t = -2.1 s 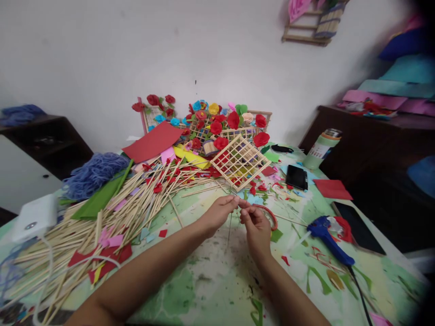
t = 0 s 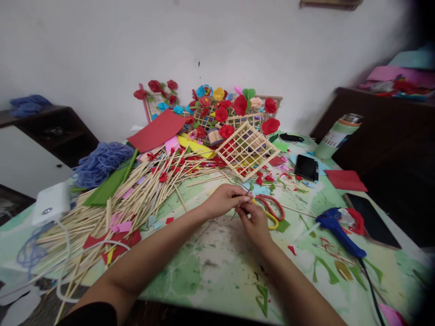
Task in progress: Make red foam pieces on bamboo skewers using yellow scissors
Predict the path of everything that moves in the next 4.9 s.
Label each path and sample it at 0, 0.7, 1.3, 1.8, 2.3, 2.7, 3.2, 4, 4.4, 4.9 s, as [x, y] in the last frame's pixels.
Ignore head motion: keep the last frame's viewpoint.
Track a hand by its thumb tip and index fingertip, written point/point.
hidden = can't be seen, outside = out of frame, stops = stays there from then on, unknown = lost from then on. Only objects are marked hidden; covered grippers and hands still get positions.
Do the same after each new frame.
short thin bamboo stick: [237, 209] [237, 207] [232, 201] [233, 201] [206, 203] [205, 203] hidden hidden [212, 195] [212, 195]
left hand: [251, 199]/[254, 201] [249, 197]/[248, 202] [236, 185]/[235, 189] [236, 186]/[234, 189] [213, 195]/[213, 196] [214, 194]/[212, 194] [228, 206]/[222, 206] [215, 201]/[217, 199] [198, 185]/[200, 186] [249, 204]/[246, 205]
right hand: [238, 208]/[234, 209] [238, 209]/[234, 211] [231, 211]/[233, 218] [234, 211]/[233, 216] [236, 212]/[232, 213] [235, 212]/[231, 214] [235, 212]/[231, 214] [237, 211]/[233, 210] [247, 209]/[246, 204] [246, 202]/[242, 201]

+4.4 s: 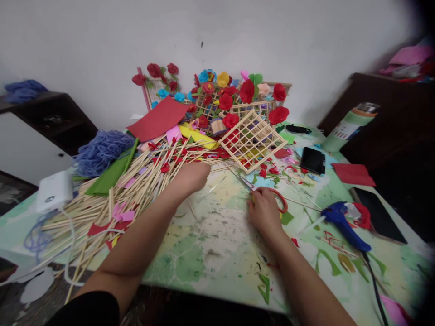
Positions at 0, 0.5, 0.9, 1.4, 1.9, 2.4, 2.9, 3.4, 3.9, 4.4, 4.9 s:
long thin bamboo skewer: hidden [251, 191] [251, 193] [261, 193] [206, 161] hidden [242, 170] [243, 183] [235, 189] [227, 182] [225, 189]
left hand: [202, 176]/[204, 178] [255, 196]/[251, 197] [249, 202]/[249, 204] [238, 202]/[236, 204] [214, 145]/[212, 147] outside [242, 168]/[241, 170] [246, 182]/[247, 181] [245, 176]/[247, 177] [229, 152]/[231, 160] [225, 148]/[228, 155]
right hand: [251, 201]/[250, 196] [251, 194]/[247, 193] [257, 191]/[258, 195] [306, 179]/[305, 183] [228, 189]/[223, 189] [222, 185]/[219, 188] [242, 177]/[241, 176] [243, 185]/[241, 187] [235, 191]/[232, 194] [228, 197]/[225, 201] [226, 200]/[224, 206]

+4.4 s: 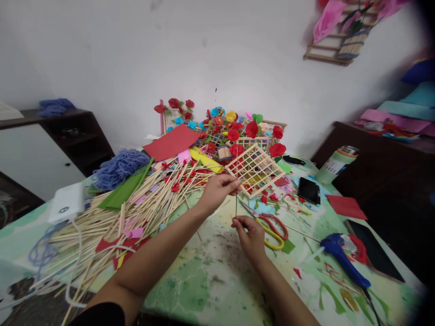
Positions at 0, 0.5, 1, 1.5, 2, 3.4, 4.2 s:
long thin bamboo skewer: [237, 206] [235, 212] [236, 211] [234, 213] [234, 213] [238, 216] [230, 210]
left hand: [242, 181]/[241, 187] [238, 177]/[239, 182] [241, 182]/[242, 185] [234, 178]/[232, 189] [233, 182]/[234, 189] [251, 199]/[251, 204] [226, 176]/[227, 177]
right hand: [236, 220]/[232, 223] [234, 223]/[232, 228] [233, 223]/[232, 230] [234, 222]/[232, 229] [234, 223]/[232, 230] [236, 221]/[233, 224] [233, 226]/[232, 234]

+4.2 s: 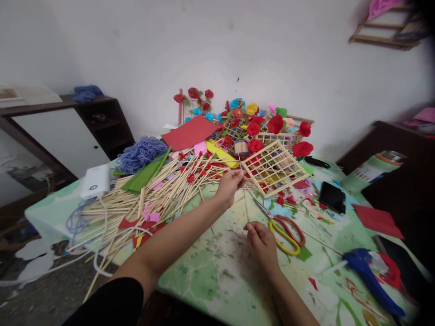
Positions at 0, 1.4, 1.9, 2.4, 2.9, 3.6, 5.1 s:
yellow and red handled scissors: [281, 229] [275, 225] [282, 223] [274, 239] [270, 240] [271, 238] [270, 232]
long thin bamboo skewer: [246, 208] [236, 234] [233, 233] [231, 225] [231, 231] [230, 232] [233, 210]
left hand: [245, 172]/[245, 173] [249, 206]/[248, 205] [249, 209]/[248, 208] [251, 206]/[247, 207] [258, 214]/[254, 216] [256, 213]/[252, 214] [231, 183]/[228, 184]
right hand: [248, 224]/[245, 232] [283, 234]/[282, 224] [283, 232]/[290, 213] [268, 244]/[267, 221] [261, 247]/[260, 218] [263, 237]/[260, 219] [267, 233]/[272, 217]

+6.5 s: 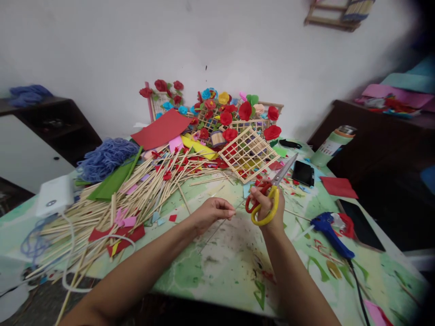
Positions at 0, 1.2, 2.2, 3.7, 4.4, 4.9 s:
yellow and red handled scissors: [269, 193] [259, 204] [238, 217] [251, 211] [257, 210] [257, 210]
long thin bamboo skewer: [221, 225] [201, 200] [202, 207] [198, 189] [192, 177] [182, 160]
left hand: [236, 214]/[235, 213] [215, 191]/[214, 190] [219, 198]/[219, 197] [209, 180]/[210, 179] [195, 172]/[194, 171] [192, 170]/[191, 169]
right hand: [255, 187]/[265, 181] [251, 200]/[256, 197] [233, 218]/[237, 217] [254, 212]/[255, 199] [206, 200]/[208, 201] [206, 202]/[207, 202]

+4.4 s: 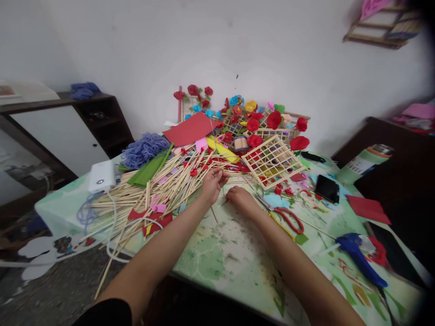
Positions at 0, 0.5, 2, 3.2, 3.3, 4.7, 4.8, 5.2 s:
long thin bamboo skewer: [220, 176] [212, 158] [213, 171] [237, 182] [237, 182] [209, 164] [209, 164] [207, 157]
left hand: [224, 171]/[222, 171] [221, 169]/[219, 168] [222, 171]/[220, 170] [239, 184]/[237, 184] [240, 186]/[238, 186] [223, 170]/[221, 172] stops
right hand: [229, 200]/[229, 201] [228, 201]/[229, 202] [248, 201]/[245, 203] [242, 190]/[242, 197] [242, 191]/[242, 197] [236, 197]/[234, 199] [234, 199]/[234, 200] [238, 209]/[232, 195]

